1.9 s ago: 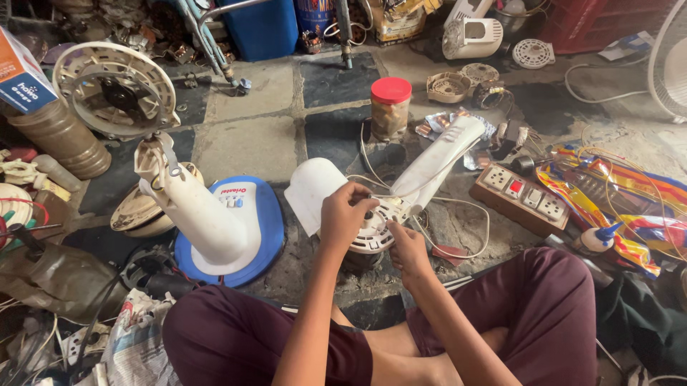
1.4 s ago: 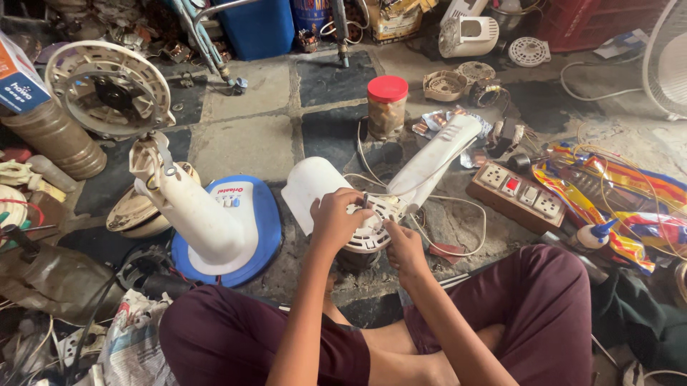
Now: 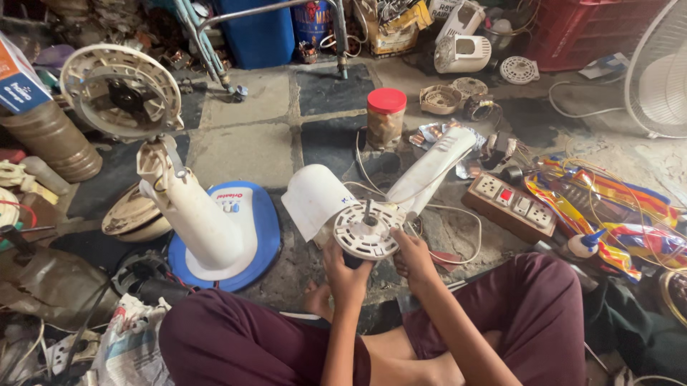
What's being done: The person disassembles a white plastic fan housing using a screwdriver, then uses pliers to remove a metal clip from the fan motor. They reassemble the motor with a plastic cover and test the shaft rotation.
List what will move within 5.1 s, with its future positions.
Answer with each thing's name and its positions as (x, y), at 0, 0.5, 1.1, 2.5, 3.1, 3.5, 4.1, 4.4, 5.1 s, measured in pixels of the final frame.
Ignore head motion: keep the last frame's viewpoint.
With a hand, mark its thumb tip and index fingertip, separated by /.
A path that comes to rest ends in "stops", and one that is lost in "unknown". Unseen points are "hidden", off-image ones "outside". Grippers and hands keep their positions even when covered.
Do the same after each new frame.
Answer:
right hand: (396, 229)/(395, 244) (396, 229)/(399, 246) (399, 229)/(400, 247) (398, 231)/(391, 243) (393, 236)/(390, 251) (397, 236)/(396, 253) (402, 238)/(399, 255) (403, 238)/(401, 257) (406, 237)/(408, 256)

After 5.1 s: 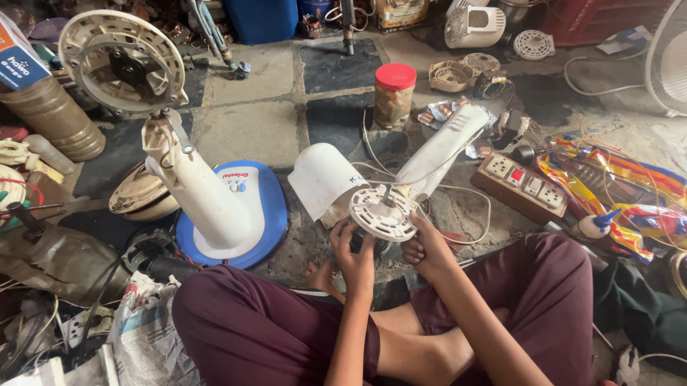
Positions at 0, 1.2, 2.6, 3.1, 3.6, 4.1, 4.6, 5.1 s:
round white slotted plastic cover plate: (384, 213) (494, 215) (460, 225) stops
dark metal fan motor with shaft: (371, 240) (373, 215) (370, 216) (375, 223) stops
left hand: (373, 231)/(363, 223) (370, 224)/(357, 215) (354, 228)/(354, 214) (391, 243)/(347, 210) stops
right hand: (413, 215)/(415, 234) (464, 240)/(465, 252) (434, 250)/(430, 248) (417, 220)/(410, 214) (398, 207)/(392, 198) (393, 205)/(387, 190) stops

